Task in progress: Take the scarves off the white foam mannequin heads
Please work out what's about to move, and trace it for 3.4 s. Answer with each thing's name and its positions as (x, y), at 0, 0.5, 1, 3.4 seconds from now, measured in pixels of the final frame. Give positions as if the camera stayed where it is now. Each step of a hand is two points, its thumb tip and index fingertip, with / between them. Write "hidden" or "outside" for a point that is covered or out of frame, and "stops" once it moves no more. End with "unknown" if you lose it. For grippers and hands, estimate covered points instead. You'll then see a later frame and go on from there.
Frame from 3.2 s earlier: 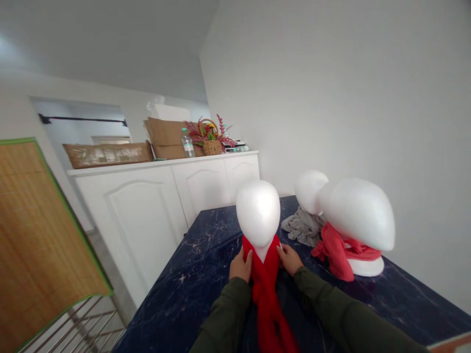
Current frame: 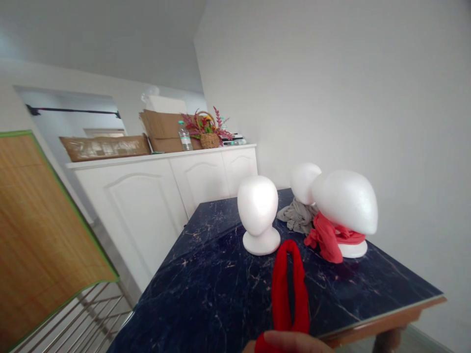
white foam mannequin head: (258, 211) (258, 211) (258, 211) (183, 208)
dark red scarf: hidden (221, 255) (221, 232) (232, 245)

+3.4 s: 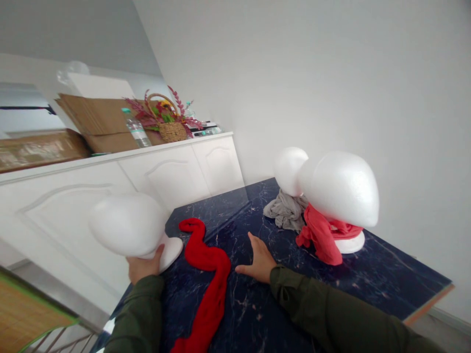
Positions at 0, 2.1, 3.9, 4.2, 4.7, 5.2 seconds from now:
white foam mannequin head: (340, 194) hidden (263, 226) (259, 230) (258, 229) (267, 224)
coral pink scarf: (322, 232) hidden (301, 281) (295, 281) (199, 165) (69, 92)
left hand: (161, 252)/(131, 245) (252, 294)/(251, 267) (208, 256)/(204, 248) (211, 250)/(203, 237) (173, 147)/(165, 146) unknown

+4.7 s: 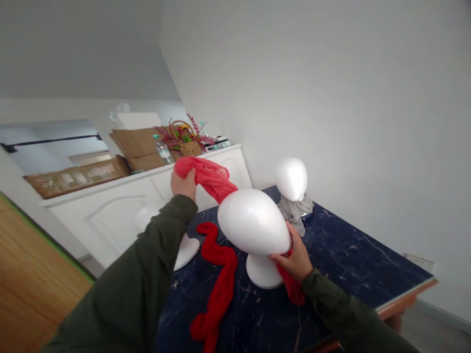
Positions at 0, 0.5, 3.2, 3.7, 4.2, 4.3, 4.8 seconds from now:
white foam mannequin head: (255, 228) (261, 224) hidden hidden (120, 271) stops
white foam mannequin head: (291, 180) (291, 180) (291, 180) (286, 180) (282, 180) (281, 181) (276, 182)
coral pink scarf: (210, 178) (130, 141) (222, 250) stops
gray scarf: (296, 211) (296, 211) (296, 211) (290, 211) (285, 211) (284, 212) (280, 212)
left hand: (190, 169)/(185, 168) (69, 106)/(33, 91) unknown
right hand: (272, 256)/(287, 224) (274, 253)/(293, 223) (301, 220)/(307, 212) unknown

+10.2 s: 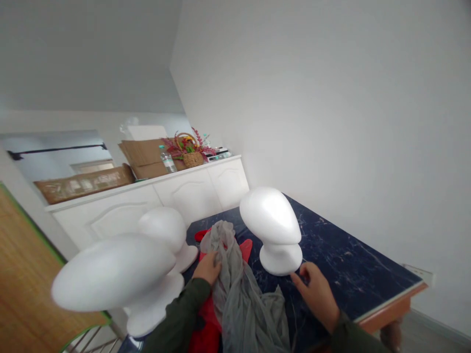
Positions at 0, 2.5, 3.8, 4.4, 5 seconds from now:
gray scarf: (241, 294) (227, 265) stops
left hand: (221, 258)/(221, 250) outside/(215, 329) (266, 262)/(268, 258) stops
right hand: (292, 272)/(296, 273) (266, 258)/(265, 260) (256, 259)/(252, 271) stops

